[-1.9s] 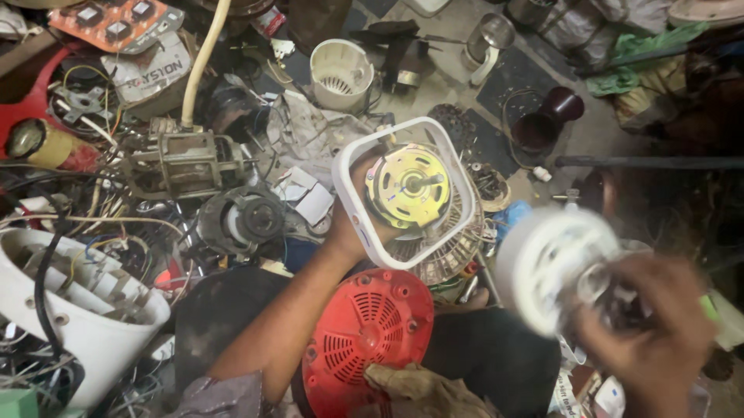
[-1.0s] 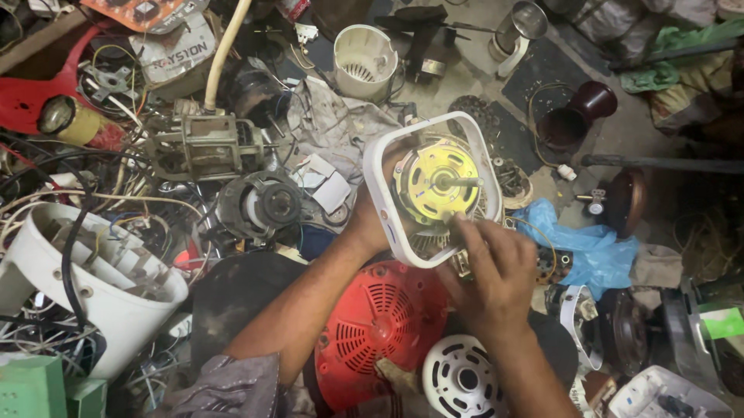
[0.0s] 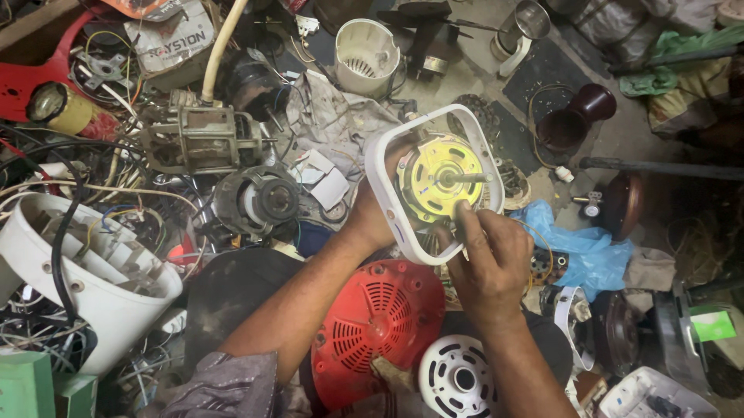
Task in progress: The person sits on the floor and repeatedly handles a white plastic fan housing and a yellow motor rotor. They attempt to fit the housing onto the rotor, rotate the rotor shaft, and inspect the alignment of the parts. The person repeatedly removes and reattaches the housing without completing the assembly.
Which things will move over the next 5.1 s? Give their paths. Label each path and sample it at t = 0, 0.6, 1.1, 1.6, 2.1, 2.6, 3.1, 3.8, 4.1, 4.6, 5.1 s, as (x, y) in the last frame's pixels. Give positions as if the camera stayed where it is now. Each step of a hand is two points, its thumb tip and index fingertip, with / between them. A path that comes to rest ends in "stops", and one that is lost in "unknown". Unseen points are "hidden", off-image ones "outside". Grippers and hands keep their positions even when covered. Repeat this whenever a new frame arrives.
yellow fan motor with white square frame: (439, 181) (439, 180) (437, 181) (439, 182) (439, 182) (443, 164) (442, 164) (436, 182) (428, 178) stops
round white slotted motor cover: (462, 377) (462, 377) (462, 377) (462, 377) (461, 385) (467, 368) (456, 362) (492, 361) (513, 171) (451, 165) (442, 171)
left hand: (440, 213)/(421, 145) (436, 202)/(424, 151) (438, 201)/(424, 143) (440, 208)/(424, 145) (438, 207)/(421, 144) (443, 197)/(417, 138) (444, 197)/(415, 135) (437, 205)/(419, 145) stops
right hand: (440, 234)/(461, 207) (440, 237)/(460, 208) (437, 239)/(459, 208) (461, 263)/(496, 230) (506, 363)/(505, 345) (472, 388)/(487, 347) (502, 357)/(500, 335) (513, 373)/(510, 333) (553, 220)/(575, 160) (468, 202)/(480, 151) (451, 202)/(458, 156)

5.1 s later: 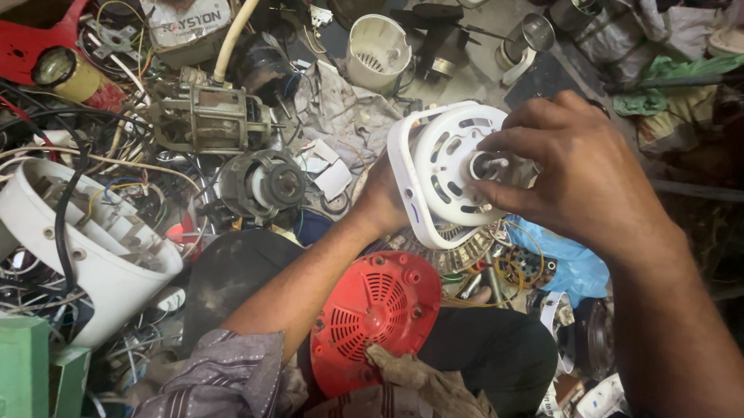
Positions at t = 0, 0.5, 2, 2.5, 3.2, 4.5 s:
round white slotted motor cover: (468, 165) (466, 167) (460, 169) (464, 169) (466, 176) (450, 171)
left hand: (451, 200)/(442, 141) (463, 201)/(458, 133) (449, 201)/(442, 147) (444, 201)/(440, 157) (454, 198)/(449, 141) (450, 185)/(443, 133)
right hand: (477, 195)/(489, 151) (477, 196)/(484, 158) (476, 197)/(480, 159) (477, 197)/(482, 155) (485, 216)/(489, 195) (447, 176)/(412, 121)

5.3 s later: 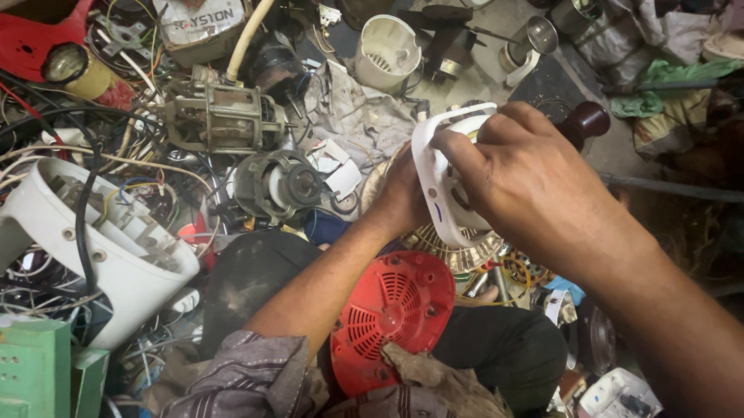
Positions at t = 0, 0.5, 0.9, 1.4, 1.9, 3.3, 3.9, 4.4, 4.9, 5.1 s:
right hand: (465, 187)/(449, 136) (471, 186)/(467, 172) (470, 196)/(472, 176) (465, 189)/(471, 174) (472, 191)/(477, 179) (479, 191)/(487, 178) (478, 189)/(480, 181) (467, 190)/(469, 173) (463, 195)/(464, 174) (461, 193)/(470, 178)

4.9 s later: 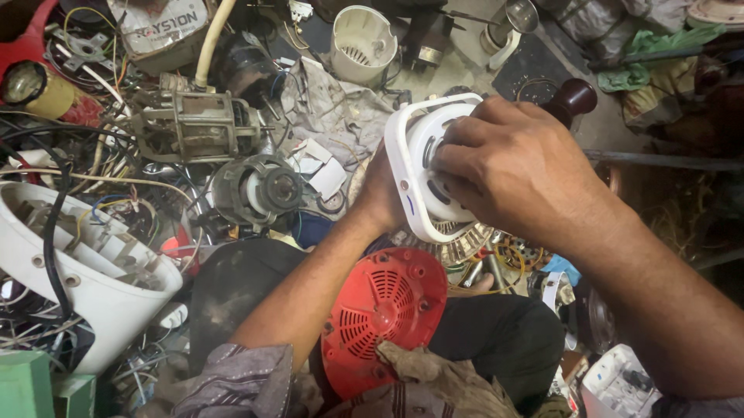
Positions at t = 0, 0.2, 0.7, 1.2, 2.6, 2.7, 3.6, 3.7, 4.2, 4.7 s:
yellow fan motor with white square frame: (439, 166) (440, 166) (450, 165) (455, 163) (454, 177) (451, 178) (461, 170) (460, 171) (467, 169) (465, 165)
round white slotted motor cover: (457, 163) (458, 162) (467, 162) (476, 158) (491, 173) (494, 175) (463, 335) stops
left hand: (456, 178)/(446, 119) (454, 183)/(446, 127) (453, 179)/(446, 129) (452, 181)/(444, 135) (449, 198)/(433, 133) (451, 192)/(432, 132) (464, 196)/(455, 131) (464, 200)/(454, 131) (473, 196)/(466, 133) (474, 195)/(460, 130)
right hand: (446, 186)/(445, 164) (443, 184)/(451, 168) (460, 181)/(465, 171) (465, 174)/(463, 162) (516, 182)/(523, 160) (522, 180)/(531, 159) (485, 331)/(497, 293) (489, 302)/(514, 259) (459, 209)/(511, 134) (461, 199)/(507, 145)

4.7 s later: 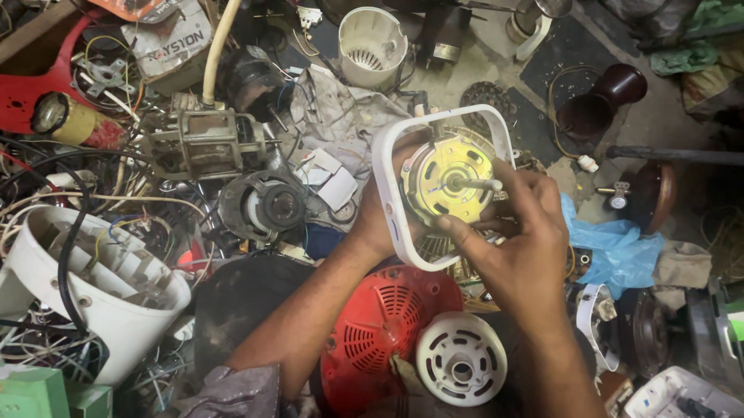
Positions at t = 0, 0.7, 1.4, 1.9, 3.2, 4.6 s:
left hand: (461, 215)/(443, 146) (460, 224)/(448, 148) (452, 220)/(430, 144) (449, 223)/(425, 145) (449, 221)/(431, 148) (454, 219)/(432, 149)
right hand: (443, 222)/(492, 162) (446, 228)/(487, 161) (469, 228)/(516, 158) (476, 250)/(528, 179) (496, 234)/(533, 139) (451, 234)/(479, 141)

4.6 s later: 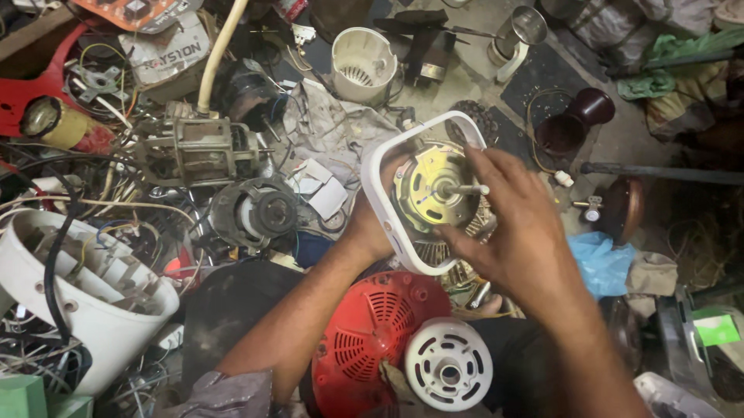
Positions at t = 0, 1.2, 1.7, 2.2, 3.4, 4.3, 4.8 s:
left hand: (445, 222)/(424, 155) (454, 231)/(433, 155) (455, 233)/(440, 156) stops
right hand: (444, 235)/(471, 147) (443, 236)/(485, 170) (444, 235)/(484, 170) (445, 234)/(484, 169) (447, 233)/(480, 171) (449, 233)/(488, 161) (448, 229)/(487, 159)

